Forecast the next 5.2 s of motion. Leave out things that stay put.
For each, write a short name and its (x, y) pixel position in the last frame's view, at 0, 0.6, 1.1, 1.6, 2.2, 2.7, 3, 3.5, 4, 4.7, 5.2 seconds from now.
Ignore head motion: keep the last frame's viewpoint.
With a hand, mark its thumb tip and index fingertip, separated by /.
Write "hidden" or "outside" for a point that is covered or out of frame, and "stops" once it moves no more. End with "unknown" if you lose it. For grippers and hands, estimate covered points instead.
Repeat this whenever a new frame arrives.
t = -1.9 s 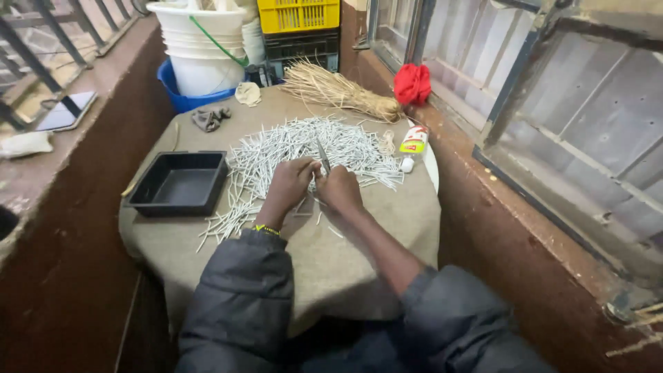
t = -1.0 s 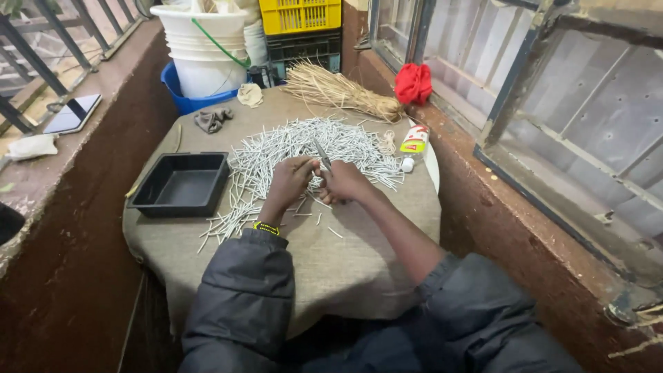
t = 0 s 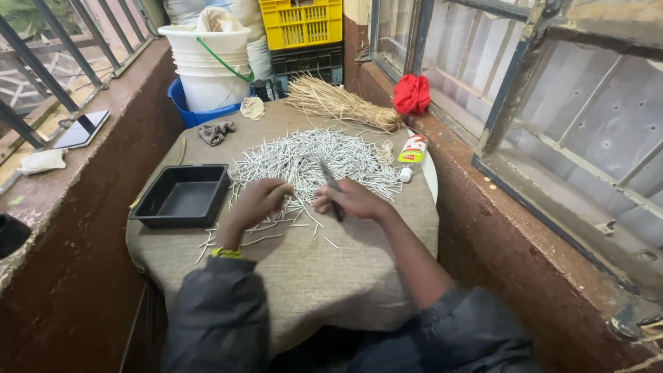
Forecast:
dark needle-nose pliers: (333, 184) (394, 167) (393, 167) (372, 171) (365, 169) (344, 183) (341, 178) (332, 173) (335, 173) (331, 172) (326, 176)
short white wire piece: hidden hidden hidden hidden (265, 131) (308, 157) (321, 172) (317, 172) (323, 174) (321, 171) (316, 176)
left hand: (293, 186)/(290, 203) (335, 184)/(336, 179) (312, 161)/(311, 158) (274, 161)/(276, 154) (275, 119)/(271, 116) (319, 158)/(310, 161) (330, 175)/(322, 172) (321, 170)/(319, 168) (321, 167)/(321, 176) (315, 166)/(320, 172) (313, 169)/(314, 180)
right hand: (317, 187)/(314, 199) (385, 159)/(368, 167) (381, 159)/(366, 171) (359, 167)/(348, 183) (351, 167)/(341, 181) (329, 187)/(333, 202) (333, 185)/(335, 202) (329, 186)/(333, 189) (325, 175)/(326, 192) (321, 184)/(325, 196) (303, 193)/(314, 196)

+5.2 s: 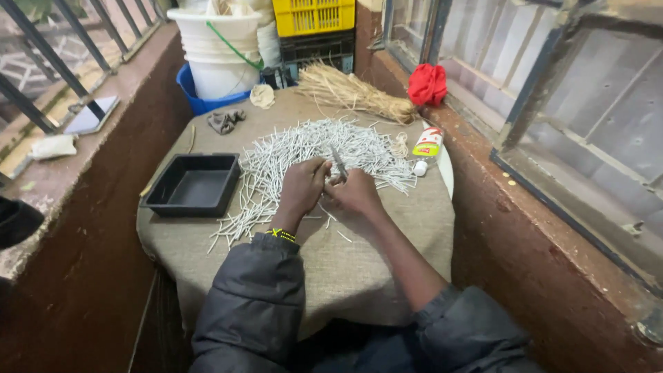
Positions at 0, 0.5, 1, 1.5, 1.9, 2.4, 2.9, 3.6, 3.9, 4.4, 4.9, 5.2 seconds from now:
dark needle-nose pliers: (342, 170) (344, 175) (344, 174) (342, 173) (341, 178) (335, 172) (348, 175) (341, 179) (344, 178) (357, 170) (355, 168) (354, 165)
left hand: (328, 163)/(328, 174) (329, 163)/(330, 176) (330, 163)/(332, 176) (331, 164)/(331, 178) (324, 163)/(328, 178) (315, 158)/(318, 175) (251, 195)/(247, 200) (352, 168)/(359, 158) (342, 164)/(351, 164) (341, 154)/(344, 149) (346, 163)/(347, 155) (344, 163)/(343, 158)
right hand: (318, 187)/(329, 191) (323, 190)/(329, 193) (330, 183)/(331, 195) (335, 184)/(339, 193) (324, 187)/(329, 200) (328, 181)/(325, 201) (339, 178)/(332, 191) (333, 178)/(334, 183) (336, 183)/(345, 202) (352, 181)/(355, 199) (350, 176)/(350, 193) (351, 173)/(352, 189)

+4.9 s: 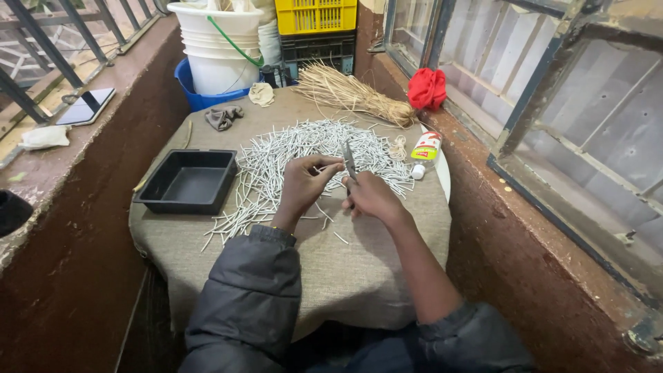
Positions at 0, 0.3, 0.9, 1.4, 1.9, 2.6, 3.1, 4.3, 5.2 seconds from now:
dark needle-nose pliers: (351, 170) (350, 167) (345, 168) (342, 167) (345, 171) (337, 172) (335, 171) (342, 177) (383, 178)
left hand: (342, 165)/(343, 157) (340, 165)/(340, 159) (334, 163)/(330, 162) (334, 162)/(335, 169) (337, 166)/(337, 168) (329, 165)/(331, 173) (328, 166)/(328, 173) (328, 164)/(328, 178) (302, 175)/(308, 172)
right hand: (345, 178)/(345, 195) (347, 175)/(347, 191) (344, 176)/(352, 191) (339, 178)/(343, 188) (340, 173)/(340, 191) (323, 189)/(330, 193) (325, 189)/(336, 191) (327, 185)/(331, 200) (371, 171)/(356, 176)

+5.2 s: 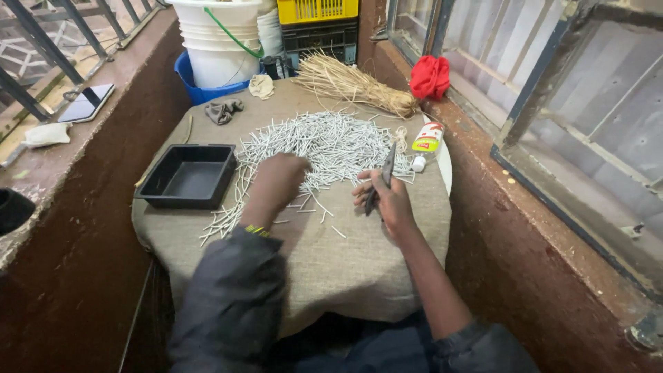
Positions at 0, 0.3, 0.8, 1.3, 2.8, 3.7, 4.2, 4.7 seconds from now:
dark needle-nose pliers: (385, 176) (382, 173) (379, 174) (359, 177) (339, 168) (329, 160) stops
short white wire piece: hidden hidden (274, 123) (296, 136) (329, 171) (322, 168) stops
left hand: (303, 174)/(310, 171) (319, 172)/(321, 171) (275, 115)/(269, 123) (296, 126)/(291, 132) (320, 170)/(324, 174) (321, 173)/(318, 171) (318, 178)/(315, 176) (321, 164)/(313, 171)
right hand: (373, 170)/(358, 175) (369, 171)/(355, 178) (366, 172)/(351, 181) (348, 186)/(351, 201) (340, 175)/(342, 188) (320, 180)/(338, 184) (314, 187)/(332, 186) (323, 176)/(335, 180)

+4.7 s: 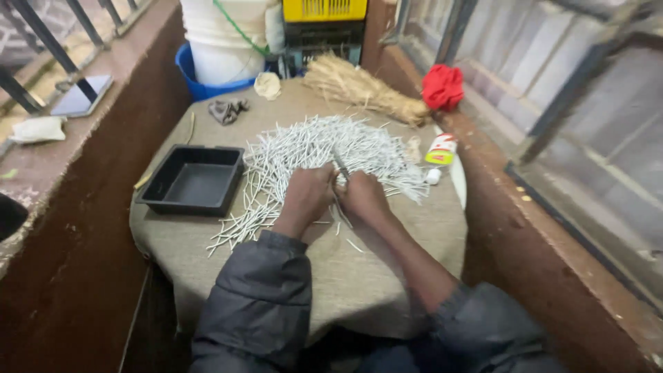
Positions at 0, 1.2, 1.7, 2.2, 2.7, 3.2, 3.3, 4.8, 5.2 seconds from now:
dark needle-nose pliers: (345, 172) (354, 173) (353, 171) (361, 173) (355, 179) (350, 172) (355, 174) stops
left hand: (338, 175)/(329, 182) (345, 163)/(336, 179) (350, 177)/(342, 180) (351, 167)/(345, 181) (344, 177)/(340, 180) (348, 171)/(343, 180) (350, 166)/(342, 176) (339, 162)/(335, 185) (336, 163)/(332, 183)
right hand: (339, 187)/(351, 191) (343, 191)/(349, 208) (345, 182)/(351, 197) (355, 187)/(353, 198) (338, 194)/(350, 203) (339, 186)/(347, 193) (338, 191)/(348, 200) (357, 203)/(364, 175) (355, 202)/(364, 177)

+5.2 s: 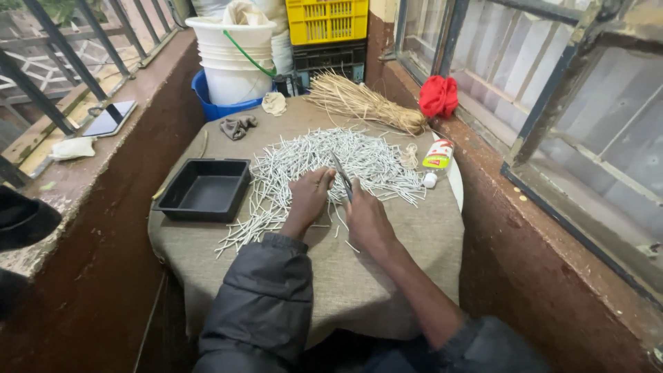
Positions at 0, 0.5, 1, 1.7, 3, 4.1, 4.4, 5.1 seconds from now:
dark needle-nose pliers: (345, 180) (343, 180) (358, 183) (350, 179) (328, 195) (362, 177) (358, 177) (328, 175)
left hand: (331, 169)/(329, 188) (333, 168)/(333, 188) (330, 165)/(330, 184) (329, 161)/(331, 182) (288, 203)/(284, 188) (327, 175)/(323, 167) (326, 166)/(318, 160) (294, 131)/(299, 129)
right hand: (347, 203)/(356, 180) (350, 206)/(357, 187) (362, 193)/(364, 198) (345, 186)/(338, 188) (324, 199)/(319, 207) (357, 183)/(351, 185) (354, 185)/(348, 193) (320, 182)/(315, 190)

